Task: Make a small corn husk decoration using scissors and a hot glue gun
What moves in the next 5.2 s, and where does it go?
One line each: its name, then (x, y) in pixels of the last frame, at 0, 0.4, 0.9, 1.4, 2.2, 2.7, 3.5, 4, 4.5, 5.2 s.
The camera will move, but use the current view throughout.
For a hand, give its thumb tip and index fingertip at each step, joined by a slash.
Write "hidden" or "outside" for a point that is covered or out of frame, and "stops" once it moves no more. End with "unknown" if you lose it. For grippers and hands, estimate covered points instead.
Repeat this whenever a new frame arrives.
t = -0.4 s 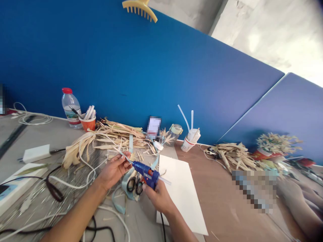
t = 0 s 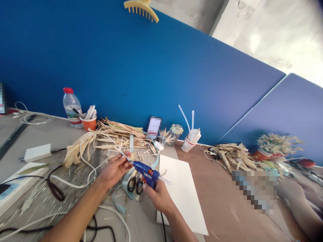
blue hot glue gun: (148, 173) (150, 173) (150, 173) (157, 170) (167, 163) (172, 165) (165, 170) (175, 170) stops
corn husk flower with blue-wrapped stem: (125, 156) (125, 156) (125, 155) (125, 155) (126, 156) (126, 156) (137, 163) (145, 164) (154, 165) (150, 166)
left hand: (128, 156)/(128, 154) (128, 157)/(129, 154) (128, 157)/(129, 154) (128, 156)/(128, 154) (129, 157)/(130, 157) (129, 157)/(131, 156) (137, 166)/(142, 159) (140, 166)/(144, 162) (144, 177)/(144, 174) (145, 172)/(145, 176)
right hand: (144, 185)/(144, 184) (144, 186)/(146, 185) (145, 186)/(144, 184) (150, 181)/(151, 179) (165, 169)/(163, 169) (170, 171)/(173, 167) (167, 164)/(163, 165) (146, 163)/(148, 170) (155, 160)/(157, 170) (152, 161)/(151, 167)

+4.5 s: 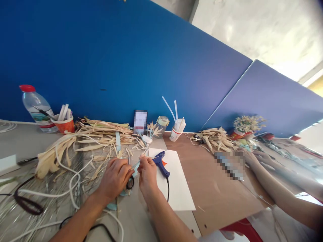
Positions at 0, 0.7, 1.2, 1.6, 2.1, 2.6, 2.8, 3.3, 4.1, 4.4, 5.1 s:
blue hot glue gun: (160, 161) (160, 161) (160, 161) (160, 161) (160, 161) (160, 161) (160, 161) (160, 161) (157, 161) (175, 154) (136, 165)
corn husk flower with blue-wrapped stem: (141, 159) (137, 161) (137, 161) (134, 157) (136, 161) (138, 164) (138, 164) (123, 154) stops
left hand: (133, 173)/(132, 170) (133, 167)/(133, 172) (132, 170)/(129, 180) (128, 166)/(131, 170) (135, 169)/(132, 175) (134, 176)/(130, 186) (134, 178)/(130, 186) (127, 160)/(125, 167) (123, 161)/(123, 166) stops
right hand: (142, 154)/(144, 163) (138, 156)/(138, 162) (140, 156)/(135, 161) (135, 157)/(137, 159) (137, 158)/(136, 160) (140, 163)/(136, 165) (138, 163)/(135, 165) (146, 153)/(144, 152) (163, 167)/(163, 162) (169, 160)/(169, 155) (136, 174)/(136, 170)

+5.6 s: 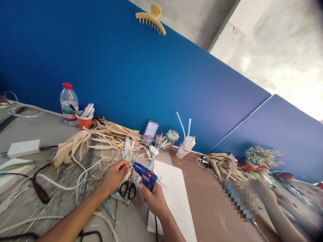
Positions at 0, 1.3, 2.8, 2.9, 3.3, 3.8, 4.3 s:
blue hot glue gun: (146, 175) hidden (153, 174) (153, 174) (155, 174) (172, 169) (174, 169)
corn husk flower with blue-wrapped stem: (131, 158) (131, 157) (133, 158) (133, 158) (133, 157) (146, 166) (151, 177)
left hand: (131, 165)/(129, 171) (130, 164)/(130, 169) (132, 166)/(131, 171) (132, 166)/(131, 171) (132, 164)/(132, 170) (138, 175)/(136, 183) (142, 187)/(141, 193)

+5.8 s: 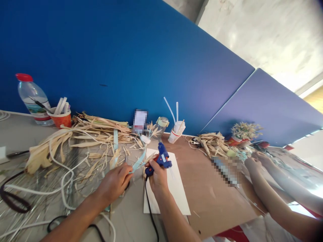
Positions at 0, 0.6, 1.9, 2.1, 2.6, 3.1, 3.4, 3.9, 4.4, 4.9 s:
blue hot glue gun: (162, 157) (161, 157) (141, 171) (140, 171) (139, 171) (139, 171) (138, 172) (140, 170) stops
corn husk flower with blue-wrapped stem: (143, 165) (142, 165) (122, 154) stops
left hand: (132, 175)/(132, 174) (131, 171)/(132, 172) (121, 158)/(119, 166) (120, 158)/(119, 166) (120, 157)/(118, 166) (120, 158)/(117, 166) (118, 159)/(117, 166) (117, 160)/(117, 166) stops
right hand: (150, 159)/(154, 157) (149, 160)/(154, 157) (134, 178)/(136, 178) (131, 179)/(134, 181) stops

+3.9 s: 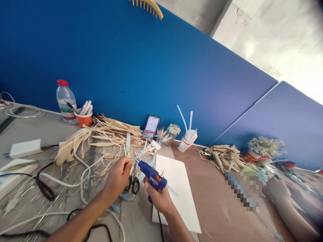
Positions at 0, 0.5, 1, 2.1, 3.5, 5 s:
blue hot glue gun: (152, 175) (154, 174) (154, 175) (158, 171) (152, 176) (171, 170)
corn husk flower with blue-wrapped stem: (134, 157) (134, 157) (135, 158) (136, 157) (137, 156) (137, 150)

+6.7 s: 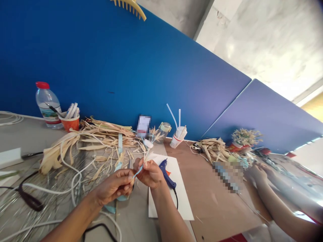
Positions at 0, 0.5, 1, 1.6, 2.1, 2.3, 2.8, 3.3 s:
corn husk flower with blue-wrapped stem: (142, 165) (141, 159) (141, 158) (130, 166) (133, 164) (135, 162) (139, 160) (128, 173)
left hand: (134, 176)/(128, 183) (131, 171)/(131, 176) (132, 164)/(128, 170) (121, 157)/(117, 163) (121, 156)/(120, 161) (121, 157)/(122, 159) (126, 159)/(126, 161) (127, 162)/(129, 161)
right hand: (145, 164)/(141, 166) (139, 157)/(139, 159) (141, 158)/(141, 158) (127, 168)/(124, 164) (129, 164)/(127, 161) (132, 162)/(131, 159) (136, 160)/(136, 156) (130, 170)/(123, 162)

